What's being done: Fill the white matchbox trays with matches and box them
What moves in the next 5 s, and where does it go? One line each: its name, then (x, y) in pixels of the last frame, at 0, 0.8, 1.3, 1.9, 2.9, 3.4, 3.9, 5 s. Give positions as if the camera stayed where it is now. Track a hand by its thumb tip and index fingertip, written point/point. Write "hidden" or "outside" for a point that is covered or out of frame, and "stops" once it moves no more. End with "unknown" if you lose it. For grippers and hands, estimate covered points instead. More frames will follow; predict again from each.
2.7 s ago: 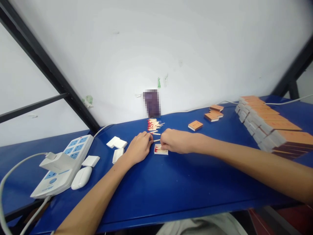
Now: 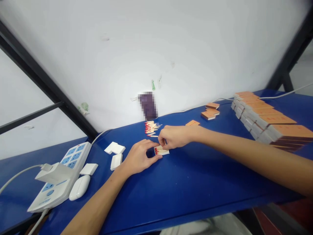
left hand: (162, 156)/(161, 148) (161, 154)/(158, 147) (160, 156)/(161, 148) (144, 139)/(149, 140) (145, 136)/(147, 136) (147, 138)/(149, 138) stops
right hand: (167, 148)/(167, 150) (165, 147)/(167, 149) (155, 120)/(162, 123) (149, 116)/(159, 118) (157, 124)/(161, 124) (159, 122)/(154, 119) (158, 122)/(153, 117) (158, 129)/(158, 127)

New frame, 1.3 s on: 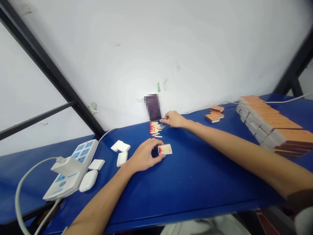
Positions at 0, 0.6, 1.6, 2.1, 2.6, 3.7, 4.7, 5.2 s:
left hand: (165, 156)/(165, 148) (149, 139)/(153, 139) (150, 136)/(152, 136) (152, 138)/(154, 138) (152, 138)/(154, 138) (152, 139)/(155, 136) (153, 139)/(156, 137) (154, 139)/(157, 138)
right hand: (160, 121)/(167, 124) (154, 117)/(163, 119) (161, 125)/(166, 125) (164, 123)/(159, 120) (163, 122)/(158, 118) (163, 129)/(162, 128) (164, 123)/(160, 117) (166, 123)/(162, 120)

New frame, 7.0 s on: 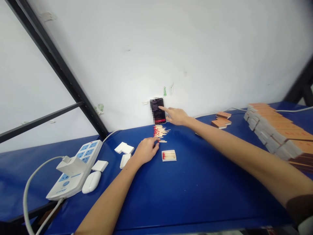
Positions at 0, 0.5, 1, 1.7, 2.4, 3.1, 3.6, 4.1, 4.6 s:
right hand: (167, 116)/(160, 106) (168, 115)/(161, 105) (168, 115)/(161, 104) (168, 115)/(162, 103) (169, 119)/(162, 109) (170, 126)/(168, 123) (166, 142)/(167, 142) stops

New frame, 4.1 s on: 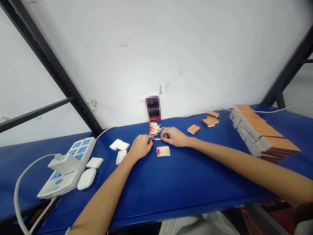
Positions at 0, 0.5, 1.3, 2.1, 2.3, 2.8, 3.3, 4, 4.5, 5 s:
right hand: (162, 139)/(163, 140) (161, 139)/(162, 140) (162, 136)/(156, 133) stops

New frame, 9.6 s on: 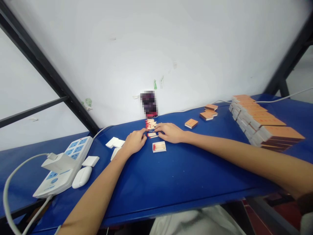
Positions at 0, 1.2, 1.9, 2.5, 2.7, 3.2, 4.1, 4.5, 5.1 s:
left hand: (145, 136)/(148, 131) (146, 134)/(149, 129) (146, 135)/(150, 132) (153, 137)/(152, 137) (153, 136)/(152, 137) (153, 136)/(152, 138) (151, 136)/(154, 136) stops

